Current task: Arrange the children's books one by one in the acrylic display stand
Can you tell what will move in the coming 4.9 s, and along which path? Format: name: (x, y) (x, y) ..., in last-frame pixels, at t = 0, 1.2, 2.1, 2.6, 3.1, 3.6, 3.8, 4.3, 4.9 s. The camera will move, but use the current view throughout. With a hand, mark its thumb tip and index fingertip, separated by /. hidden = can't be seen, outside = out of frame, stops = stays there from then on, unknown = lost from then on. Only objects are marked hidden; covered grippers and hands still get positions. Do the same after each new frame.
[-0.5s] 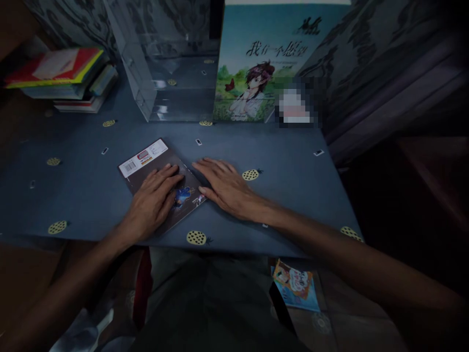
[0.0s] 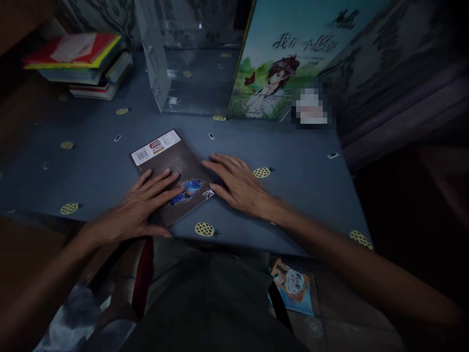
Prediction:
dark blue Charlie IX book: (171, 179) (173, 165) (201, 152) (207, 170) (207, 171) (205, 172) (207, 171) (211, 168) (210, 167)
left hand: (172, 234)/(184, 187) (182, 211)/(182, 190) unknown
right hand: (209, 183)/(201, 163) (210, 196)/(196, 182) (234, 146)/(235, 151) (232, 156)/(239, 159) (186, 162)/(185, 145) (227, 143)/(216, 132) (228, 144)/(217, 132) (225, 147)/(215, 134) (183, 209)/(169, 203)

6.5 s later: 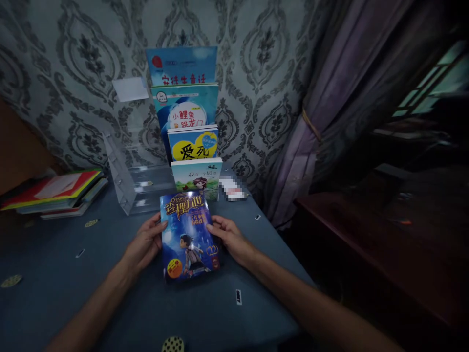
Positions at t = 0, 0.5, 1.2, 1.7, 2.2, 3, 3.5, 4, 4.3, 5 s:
dark blue Charlie IX book: (188, 234) (196, 216) (198, 208) (192, 161) (197, 167) (196, 182) stops
left hand: (174, 224)/(172, 212) (180, 218)/(181, 207) (183, 216)/(184, 213) (177, 176)/(175, 167) (180, 178)/(179, 172) (180, 188)/(175, 179) (181, 188)/(176, 175) (181, 189)/(177, 175) (181, 189)/(178, 176) (178, 187)/(179, 174)
right hand: (205, 227)/(202, 225) (222, 224)/(217, 219) (221, 213)/(218, 210) (215, 168)/(212, 161) (214, 170)/(212, 167) (214, 182)/(214, 181) (213, 182)/(215, 177) (215, 178)/(212, 174) stops

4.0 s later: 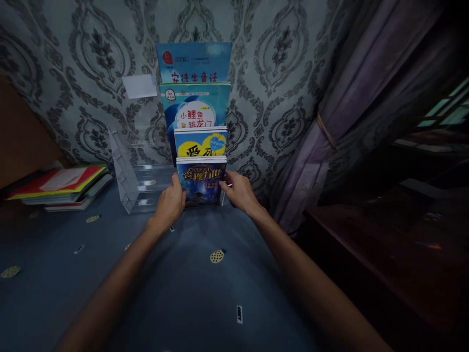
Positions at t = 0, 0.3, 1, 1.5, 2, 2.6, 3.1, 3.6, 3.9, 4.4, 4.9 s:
left hand: (185, 191)/(182, 176) (184, 191)/(182, 177) (181, 188)/(184, 175) (182, 190)/(183, 175) (179, 191)/(181, 173) (170, 190)/(176, 193) (176, 238)/(181, 243) unknown
right hand: (221, 182)/(217, 177) (220, 182)/(217, 177) (219, 183)/(219, 174) (219, 183)/(218, 175) (220, 183)/(223, 169) (182, 232)/(191, 244) (156, 290)/(165, 293) (160, 262)/(159, 267) (152, 300)/(161, 297) (149, 289)/(160, 289) (126, 262)/(135, 270)

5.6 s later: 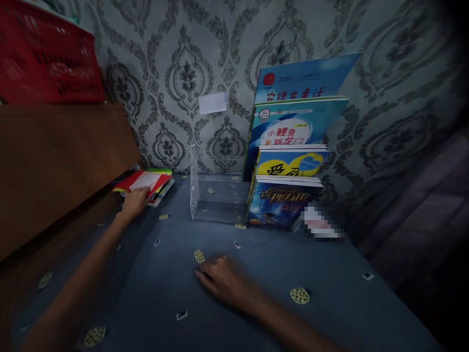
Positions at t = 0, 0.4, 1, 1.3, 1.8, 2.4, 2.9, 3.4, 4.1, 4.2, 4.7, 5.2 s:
red picture puzzle book: (144, 182) (141, 197) (155, 248) (185, 271) (189, 269) (184, 268) (181, 268) (187, 269) (192, 270) (192, 273) (188, 270) (188, 271)
left hand: (150, 196)/(150, 189) (140, 219)/(150, 210) (166, 284)/(174, 268) (221, 326)/(216, 301) (168, 249)/(169, 240) (167, 247)/(169, 239) (162, 247)/(168, 238) (156, 239)/(161, 231) (154, 239)/(162, 231) (154, 239)/(162, 231) (157, 239)/(162, 232) (177, 260)/(182, 251)
right hand: (198, 273)/(204, 282) (198, 274)/(205, 283) (201, 260)/(205, 274) (203, 263)/(200, 268) (201, 264)/(194, 261) (175, 270)/(179, 245) (208, 268)/(208, 245) (190, 283)/(181, 279) (146, 282)/(144, 270) (155, 263)/(154, 254) (185, 248)/(186, 244) (213, 303)/(210, 264)

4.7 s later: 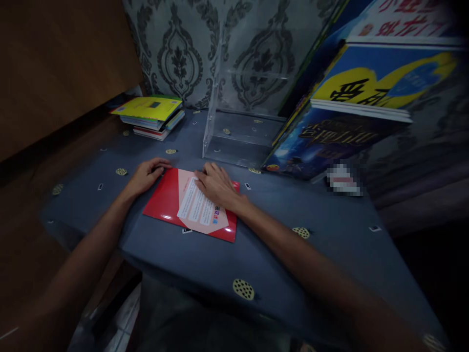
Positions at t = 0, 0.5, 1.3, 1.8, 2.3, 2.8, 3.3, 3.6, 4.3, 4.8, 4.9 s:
red picture puzzle book: (194, 201) (200, 202) (195, 198) (204, 191) (206, 207) (203, 212) (201, 208) (202, 207) (199, 202) (192, 199) (194, 196)
left hand: (166, 168)/(171, 164) (188, 188)/(193, 182) (205, 226)/(209, 219) (197, 156)/(198, 166) (184, 176)/(181, 183) (194, 177)/(193, 176) (194, 177)/(193, 174) (205, 187)/(213, 182) (220, 260)/(208, 248) (232, 200)/(220, 191) (233, 199)/(219, 193)
right hand: (196, 181)/(196, 178) (220, 226)/(221, 197) (237, 187)/(228, 180) (281, 171)/(238, 191) (228, 203)/(234, 209) (207, 194)/(201, 185) (231, 190)/(229, 175) (231, 190)/(228, 176) (236, 186)/(227, 181) (247, 184)/(234, 174) (247, 183)/(234, 174)

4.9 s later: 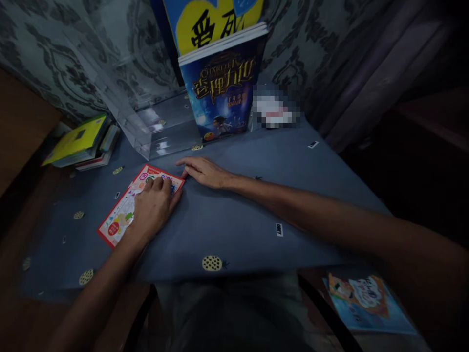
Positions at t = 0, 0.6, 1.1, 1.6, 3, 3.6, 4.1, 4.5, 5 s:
red picture puzzle book: (140, 206) (142, 205) (140, 205) (143, 213) (144, 196) (143, 196) (142, 196) (140, 196) (146, 198)
left hand: (180, 189)/(170, 189) (174, 183)/(171, 194) (180, 188)/(175, 189) (130, 215)/(131, 202) (149, 238)/(154, 218) (147, 229)/(153, 224) (147, 230)/(154, 225) (144, 226)/(153, 218) (137, 175)/(137, 169)
right hand: (185, 168)/(171, 166) (185, 165)/(173, 163) (180, 174)/(171, 174) (177, 187)/(177, 188) (175, 175)/(169, 169) (165, 191)/(148, 191) (158, 217)/(142, 218) (162, 245)/(165, 244) (158, 202)/(150, 190)

